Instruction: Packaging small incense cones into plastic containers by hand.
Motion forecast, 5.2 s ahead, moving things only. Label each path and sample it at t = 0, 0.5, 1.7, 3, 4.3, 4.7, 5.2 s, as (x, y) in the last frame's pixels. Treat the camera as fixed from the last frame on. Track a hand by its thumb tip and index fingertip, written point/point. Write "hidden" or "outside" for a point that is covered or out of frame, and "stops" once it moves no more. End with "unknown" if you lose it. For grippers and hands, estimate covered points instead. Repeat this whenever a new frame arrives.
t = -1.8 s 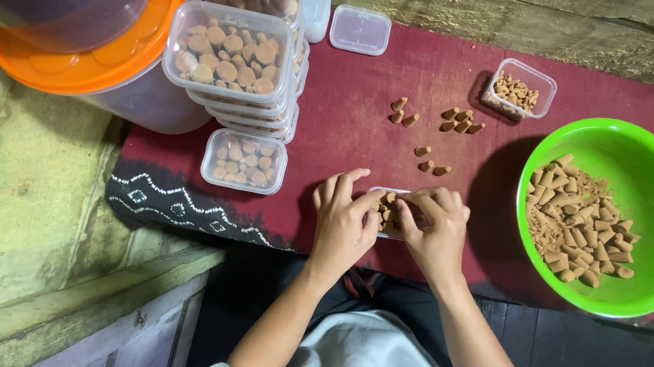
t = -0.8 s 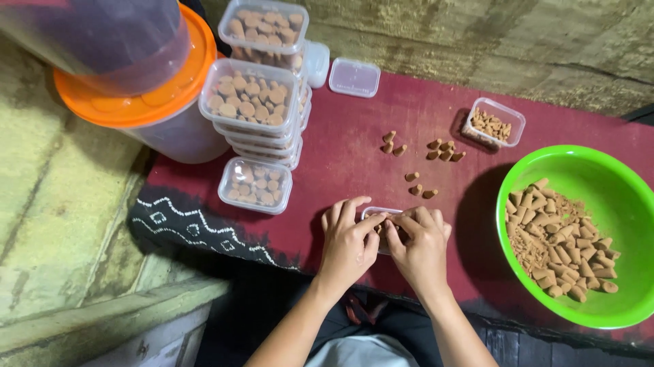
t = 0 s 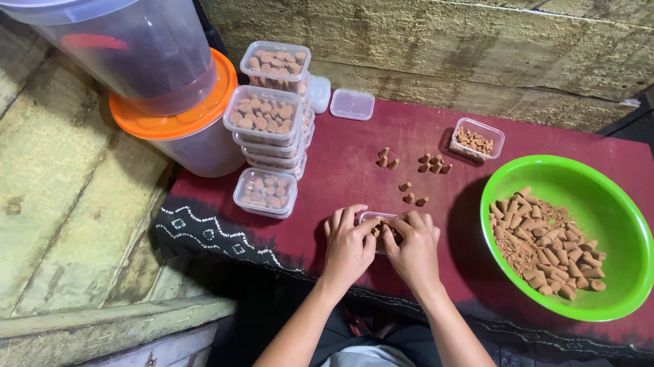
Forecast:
right hand: (384, 232)/(383, 226) (384, 234)/(384, 226) (387, 232)/(391, 227) (389, 229)/(391, 224) (402, 235)/(403, 227) (397, 240)/(400, 229) (404, 241)/(400, 228)

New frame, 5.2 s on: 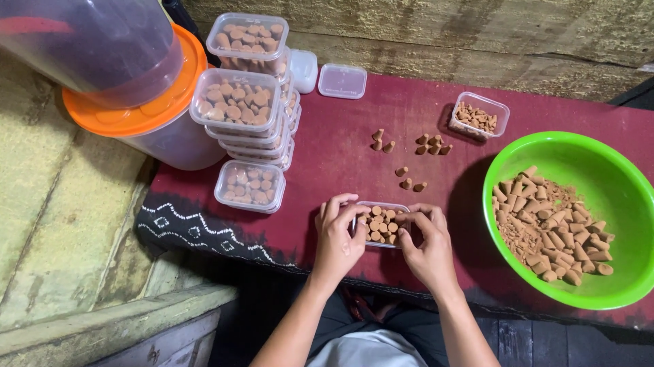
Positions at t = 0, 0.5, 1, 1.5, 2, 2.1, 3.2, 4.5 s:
left hand: (359, 222)/(368, 213) (372, 225)/(374, 213) (384, 227)/(386, 221) (388, 231)/(393, 217) (391, 230)/(394, 217) (389, 232)/(392, 216) (371, 222)/(375, 196) (374, 226)/(378, 195)

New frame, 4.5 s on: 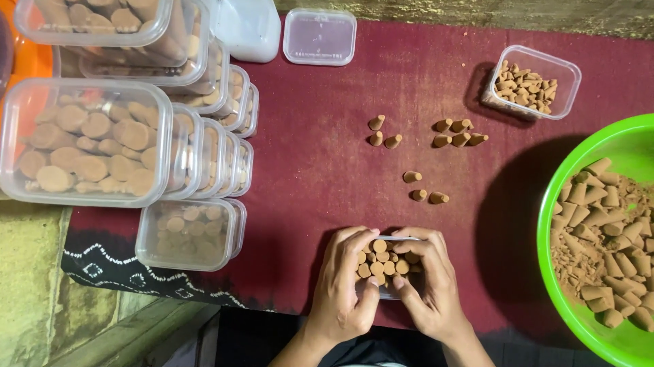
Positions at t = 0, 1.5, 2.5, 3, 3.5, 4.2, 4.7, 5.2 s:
left hand: (371, 280)/(375, 235) (365, 281)/(375, 236) (364, 266)/(366, 229) (361, 278)/(369, 264) (374, 281)/(383, 267) (354, 298)/(363, 275) (360, 294)/(362, 273) (362, 290)/(365, 267)
right hand: (396, 276)/(394, 252) (406, 274)/(395, 245) (380, 269)/(379, 246) (385, 281)/(388, 265) (389, 283)/(393, 262) (382, 274)/(379, 265) (374, 262)/(378, 262) (375, 261)/(376, 260)

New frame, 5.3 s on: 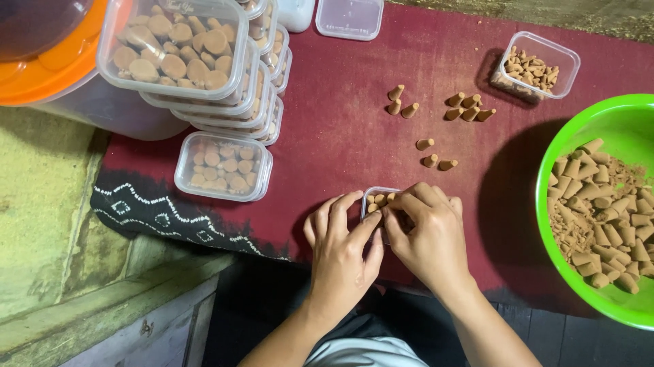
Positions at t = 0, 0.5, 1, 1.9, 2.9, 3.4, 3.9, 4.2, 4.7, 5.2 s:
left hand: (378, 232)/(382, 211) (377, 226)/(379, 215) (377, 231)/(374, 218) (378, 230)/(375, 220) (378, 226)/(374, 220) (376, 220)/(378, 215) (376, 219)/(393, 203) (372, 219)/(391, 202) (373, 217)/(390, 204) (383, 226)/(397, 220)
right hand: (389, 211)/(389, 212) (386, 211)/(387, 210) (384, 213)/(388, 212) (383, 214)/(387, 213) (384, 211)/(387, 211) (395, 206)/(396, 201) (408, 208)/(406, 201) (422, 208)/(422, 202) (418, 210)/(419, 204) (410, 216)/(414, 213)

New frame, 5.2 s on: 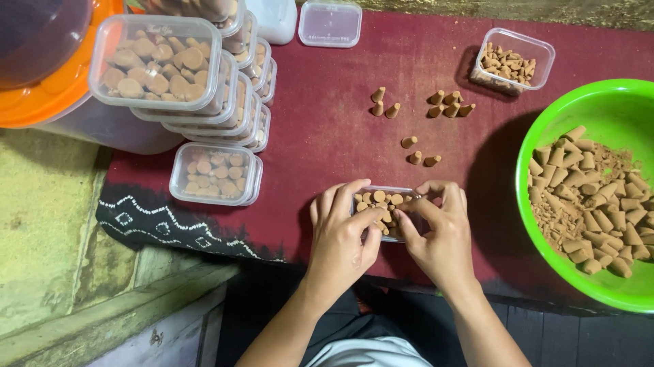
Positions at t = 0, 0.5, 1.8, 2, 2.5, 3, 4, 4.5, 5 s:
left hand: (369, 222)/(383, 216) (382, 226)/(395, 214) (378, 228)/(386, 208) (376, 225)/(383, 203) (381, 223)/(389, 203) (369, 223)/(381, 206) (372, 243)/(386, 232) (370, 229)/(386, 209) (376, 220)/(384, 195)
right hand: (399, 213)/(402, 209) (402, 218)/(406, 215) (410, 215)/(409, 210) (410, 214)/(409, 205) (407, 216)/(407, 202) (396, 218)/(396, 209) (399, 224)/(399, 209) (399, 224)/(398, 208) (390, 222)/(391, 199)

